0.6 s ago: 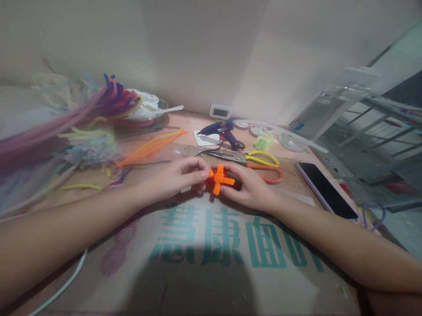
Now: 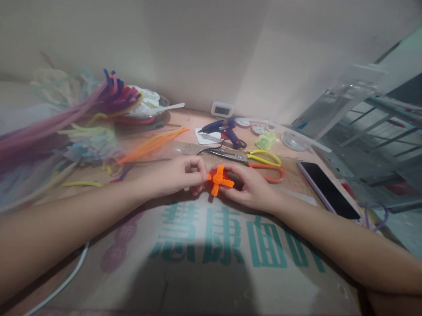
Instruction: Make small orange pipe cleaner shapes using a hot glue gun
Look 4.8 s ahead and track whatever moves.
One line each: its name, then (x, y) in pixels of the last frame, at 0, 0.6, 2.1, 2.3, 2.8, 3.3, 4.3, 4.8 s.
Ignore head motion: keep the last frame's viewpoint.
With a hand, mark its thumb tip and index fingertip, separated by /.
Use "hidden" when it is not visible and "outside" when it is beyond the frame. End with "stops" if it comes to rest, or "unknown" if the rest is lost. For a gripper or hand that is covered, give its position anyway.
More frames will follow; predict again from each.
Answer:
orange and red pipe cleaner shape: (220, 180) (219, 183) (220, 178) (219, 180) (219, 177) (224, 169) (224, 171) (228, 178)
left hand: (210, 179)/(201, 180) (206, 187)/(202, 185) (215, 175)/(205, 181) (214, 176)/(204, 183) (211, 168)/(206, 180) (205, 167)/(205, 168) (198, 166)/(195, 170) (209, 167)/(207, 173)
right hand: (220, 188)/(213, 176) (223, 192)/(209, 177) (224, 185)/(213, 170) (223, 187)/(212, 175) (223, 184)/(212, 169) (227, 175)/(218, 158) (227, 173)/(218, 158) (229, 166)/(219, 158)

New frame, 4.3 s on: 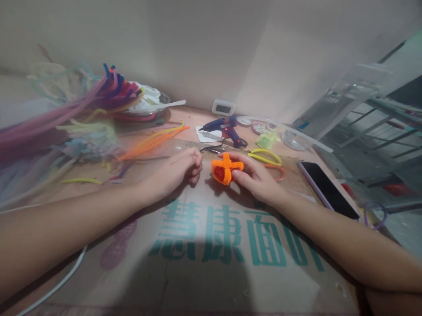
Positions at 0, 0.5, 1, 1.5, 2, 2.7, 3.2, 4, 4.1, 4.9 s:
orange and red pipe cleaner shape: (225, 169) (229, 177) (227, 173) (222, 180) (216, 169) (215, 169) (213, 164) (220, 163) (221, 164) (217, 165)
left hand: (199, 164)/(196, 168) (210, 165)/(208, 171) (223, 189)/(227, 165) (220, 193)/(228, 168) (212, 182)/(217, 154) (218, 180)/(216, 157) (218, 177)/(216, 150) (216, 181)/(215, 158) (218, 180)/(216, 157) (217, 174)/(219, 160)
right hand: (228, 172)/(219, 157) (230, 165)/(220, 157) (231, 161)/(231, 166) (224, 168)/(226, 166) (225, 171)/(226, 167) (224, 170)/(227, 173) (223, 170)/(224, 172) (226, 166)/(225, 170) (226, 164)/(227, 169) (221, 176)/(221, 174)

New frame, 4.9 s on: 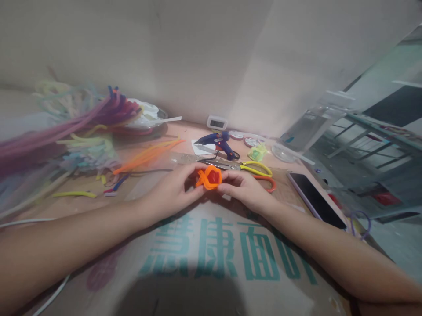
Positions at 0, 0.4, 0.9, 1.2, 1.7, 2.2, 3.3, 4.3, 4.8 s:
orange and red pipe cleaner shape: (210, 177) (213, 176) (211, 175) (212, 178) (213, 181) (213, 180) (218, 169) (216, 170) (215, 173)
left hand: (210, 186)/(212, 173) (212, 191)/(215, 171) (212, 185)/(207, 167) (214, 192)/(212, 177) (214, 195)/(211, 178) (211, 194)/(208, 195) (199, 178)/(200, 168) (205, 179)/(206, 176) (203, 184)/(206, 188)
right hand: (214, 188)/(214, 186) (217, 181)/(221, 184) (214, 185)/(216, 184) (213, 190)/(212, 185) (212, 190)/(214, 189) (212, 190)/(212, 190) (220, 177)/(220, 179) (218, 179)/(221, 180) (216, 182)/(217, 182)

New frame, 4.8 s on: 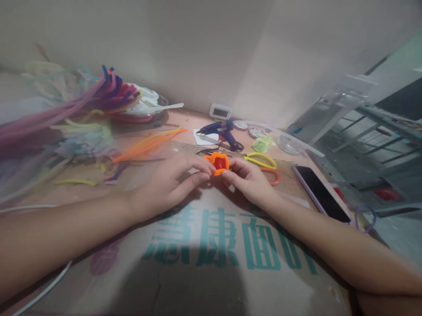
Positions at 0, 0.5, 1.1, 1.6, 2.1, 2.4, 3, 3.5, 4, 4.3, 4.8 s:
orange and red pipe cleaner shape: (218, 163) (216, 165) (216, 167) (215, 167) (216, 168) (218, 164) (212, 170) (213, 166) (211, 171) stops
left hand: (206, 174)/(208, 178) (205, 165)/(204, 174) (197, 171)/(206, 163) (194, 174)/(205, 167) (198, 169)/(207, 167) (205, 170)/(210, 157) (206, 182)/(217, 160) (213, 184)/(214, 149) (212, 184)/(211, 162) (216, 181)/(217, 162) (215, 183)/(215, 166)
right hand: (219, 173)/(220, 172) (219, 173)/(219, 173) (218, 174)/(218, 173) (217, 176)/(216, 175) (218, 174)/(216, 176) (218, 173)/(217, 173) (223, 167)/(218, 174) (224, 171)/(223, 177) (220, 178)/(219, 182) (217, 179)/(220, 181) (218, 177)/(216, 161)

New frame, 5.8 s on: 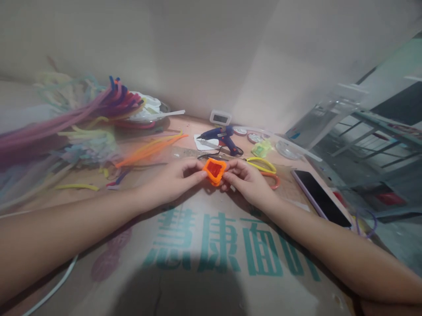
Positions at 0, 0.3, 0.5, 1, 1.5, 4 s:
left hand: (210, 173)/(210, 182) (210, 169)/(211, 182) (209, 169)/(208, 181) (209, 170)/(207, 181) (208, 167)/(205, 177) (192, 151)/(181, 158)
right hand: (220, 173)/(223, 171) (220, 173)/(222, 171) (220, 175)/(220, 173) (218, 173)/(219, 172) (215, 172)/(214, 170) (226, 164)/(219, 158)

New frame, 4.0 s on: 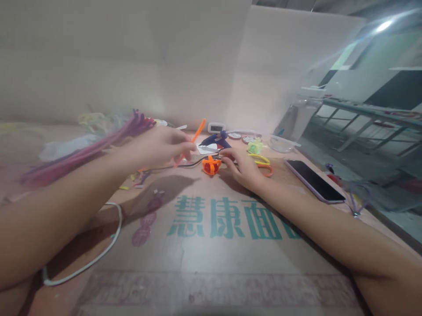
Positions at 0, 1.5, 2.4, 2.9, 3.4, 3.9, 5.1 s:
orange and red pipe cleaner shape: (211, 166) (208, 162) (208, 160) (212, 174) (211, 177) stops
short orange pipe cleaner piece: (194, 140) hidden hidden (221, 164) (217, 164) (217, 163) (207, 171)
left hand: (195, 147)/(188, 155) (211, 166)/(214, 157) (208, 159)/(212, 155) (213, 178)/(217, 170) (217, 183)/(216, 170) (217, 187)/(215, 168) (215, 178)/(213, 168)
right hand: (223, 159)/(218, 155) (215, 165)/(217, 166) (216, 166)/(217, 167) (223, 161)/(222, 165) (218, 167)/(215, 169) (218, 164)/(216, 165) (217, 172)/(208, 174)

